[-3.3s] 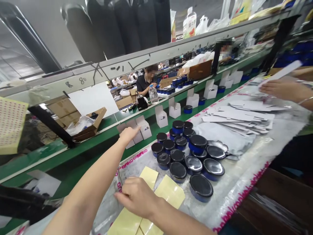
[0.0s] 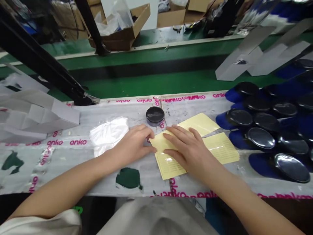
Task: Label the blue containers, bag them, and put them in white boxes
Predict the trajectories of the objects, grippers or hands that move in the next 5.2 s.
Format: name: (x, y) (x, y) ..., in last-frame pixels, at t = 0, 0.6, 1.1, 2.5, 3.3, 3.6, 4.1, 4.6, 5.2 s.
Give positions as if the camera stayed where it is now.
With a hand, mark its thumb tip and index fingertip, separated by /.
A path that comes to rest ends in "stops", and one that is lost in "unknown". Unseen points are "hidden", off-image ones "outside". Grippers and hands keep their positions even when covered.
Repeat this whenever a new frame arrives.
blue container with black lid: (155, 116) (155, 116) (155, 116) (148, 125) (148, 126) (148, 127) (149, 127) (151, 116) (153, 116)
yellow sticker sheet: (185, 132) (184, 131) (183, 127) (189, 138) stops
clear plastic bag: hidden hidden hidden hidden hidden hidden hidden (115, 143) (113, 131)
left hand: (156, 150)/(154, 141) (162, 145)/(160, 134) (162, 147)/(160, 143) (150, 137)/(154, 118) (150, 132)/(152, 118) (148, 132)/(151, 118) (148, 134)/(151, 118) (121, 124)/(118, 119) (116, 109)/(116, 112)
right hand: (167, 147)/(164, 136) (166, 147)/(161, 142) (167, 148)/(162, 148) (156, 133)/(145, 116) (152, 130)/(151, 131) (153, 130)/(153, 131) (155, 125)/(163, 125) (147, 119)/(147, 105) (123, 173)/(112, 162)

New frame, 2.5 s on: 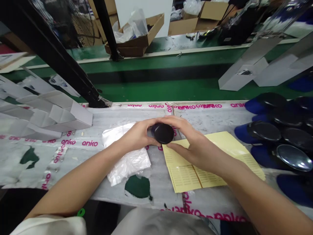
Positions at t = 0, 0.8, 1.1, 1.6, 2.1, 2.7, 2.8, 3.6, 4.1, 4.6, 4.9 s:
blue container with black lid: (162, 133) (162, 133) (161, 134) (162, 134) (165, 122) (167, 123) (167, 123) (167, 123) (167, 123) (167, 123) (168, 120)
clear plastic bag: hidden hidden hidden hidden (126, 147) (125, 136) (126, 130) (170, 125) (176, 151) (170, 122) (172, 120)
left hand: (163, 144)/(168, 125) (162, 139)/(165, 125) (160, 139)/(165, 124) (160, 140)/(164, 125) (133, 128)/(130, 123) (129, 113)/(129, 116) (129, 108)/(129, 110) (167, 118)/(171, 99) (161, 142)/(165, 126) (152, 115)/(162, 109) (161, 127)/(162, 110)
right hand: (171, 141)/(161, 123) (166, 138)/(165, 139) (167, 137)/(167, 138) (170, 132)/(178, 133) (160, 125)/(161, 112) (134, 180)/(123, 167) (133, 182)/(122, 167) (178, 107)/(176, 93) (188, 140)/(185, 134) (177, 117)/(174, 113) (178, 127)/(176, 111)

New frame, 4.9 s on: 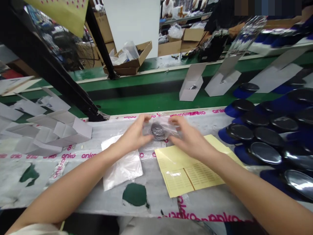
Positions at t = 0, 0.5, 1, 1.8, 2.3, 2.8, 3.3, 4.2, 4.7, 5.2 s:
blue container with black lid: (158, 129) (163, 127) (184, 83) (180, 89) stops
blue container with black lid: hidden hidden hidden hidden (195, 125) (174, 136) stops
yellow sticker sheet: (191, 155) (191, 155) (191, 155) (191, 155) (191, 155) (191, 150) (196, 143) (192, 145) (198, 147) (191, 163)
clear plastic bag: (162, 129) (163, 126) (184, 81) (181, 86) stops
left hand: (153, 135)/(153, 121) (169, 128)/(162, 121) (159, 115)/(154, 117) (168, 151)/(164, 149) (169, 152)/(167, 148) (157, 159)/(158, 151) (169, 161)/(168, 149) (175, 163)/(175, 159) (178, 170)/(175, 159) (171, 173)/(171, 160)
right hand: (167, 135)/(164, 121) (170, 121)/(163, 123) (176, 95)/(177, 84) (198, 103)/(205, 87) (201, 129)/(187, 121) (170, 163)/(168, 157) (171, 166)/(168, 157) (179, 164)/(174, 161) (178, 165)/(176, 166) (185, 151)/(183, 146)

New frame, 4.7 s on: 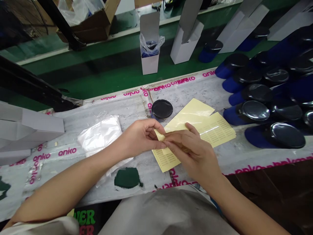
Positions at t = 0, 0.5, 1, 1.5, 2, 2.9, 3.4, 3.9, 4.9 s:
blue container with black lid: (161, 110) (161, 110) (155, 119) (157, 120) (156, 122) (159, 110) stops
yellow sticker sheet: (188, 117) (181, 135) (193, 131) stops
clear plastic bag: hidden hidden hidden hidden hidden (104, 149) (102, 148) (101, 144) (158, 160)
left hand: (168, 147)/(165, 136) (162, 152)/(160, 137) (157, 130)/(161, 110) (156, 129)/(162, 111) (158, 128)/(164, 112) (92, 145)/(86, 145) (92, 137)/(89, 140) (90, 131)/(87, 132) (156, 158)/(146, 150)
right hand: (169, 141)/(166, 143) (175, 126)/(173, 121) (163, 128)/(162, 121) (162, 124)/(162, 127) (161, 125)/(162, 128) (130, 169)/(112, 163) (130, 177)/(113, 167) (127, 180)/(111, 168) (158, 133)/(154, 126)

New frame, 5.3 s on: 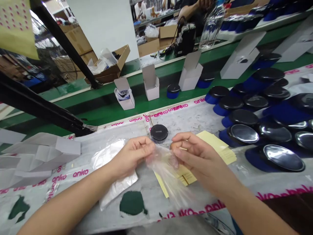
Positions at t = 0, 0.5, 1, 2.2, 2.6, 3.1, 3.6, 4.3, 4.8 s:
blue container with black lid: (159, 134) (159, 134) (157, 131) (136, 83) (135, 87) (129, 97) stops
blue container with black lid: (173, 91) (173, 91) (173, 91) hidden hidden (152, 107) (138, 141) stops
yellow sticker sheet: (198, 149) (198, 149) (198, 149) (198, 149) (198, 149) (198, 149) (198, 149) (189, 153) (176, 151)
clear plastic bag: (169, 171) (159, 137) (156, 130) (134, 81) (133, 86) (128, 96) stops
left hand: (157, 144)/(150, 155) (152, 125)/(151, 130) (162, 140)/(156, 122) (127, 140)/(132, 138) (129, 140)/(132, 139) (126, 142)/(131, 138) (142, 150)/(137, 126) (137, 149)/(142, 131) (154, 161)/(152, 144)
right hand: (174, 147)/(174, 142) (170, 128)/(165, 125) (162, 138)/(161, 115) (137, 90)/(140, 86) (135, 92)/(138, 83) (147, 114)/(147, 101) (144, 147)/(139, 146) (161, 164)/(154, 154) (158, 157)/(153, 158)

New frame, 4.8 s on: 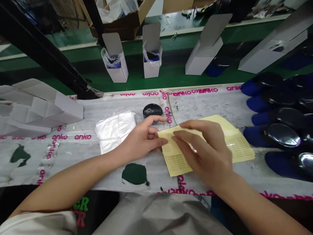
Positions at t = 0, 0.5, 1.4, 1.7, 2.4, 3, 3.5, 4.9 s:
blue container with black lid: (153, 113) (153, 113) (153, 113) (153, 113) (154, 125) (155, 125) (155, 125) (151, 108)
yellow sticker sheet: (201, 135) (186, 121) (193, 121) stops
left hand: (168, 140)/(168, 123) (170, 151)/(170, 140) (150, 136)/(153, 124) (147, 148)/(154, 125) (154, 129)/(158, 117) (151, 129)/(159, 116) (150, 129)/(159, 117) (99, 90)/(98, 91)
right hand: (177, 137)/(172, 137) (175, 148)/(169, 147) (176, 145)/(173, 132) (175, 133)/(173, 115) (160, 134)/(157, 122) (161, 130)/(160, 131) (161, 130)/(159, 131) (135, 157)/(123, 165)

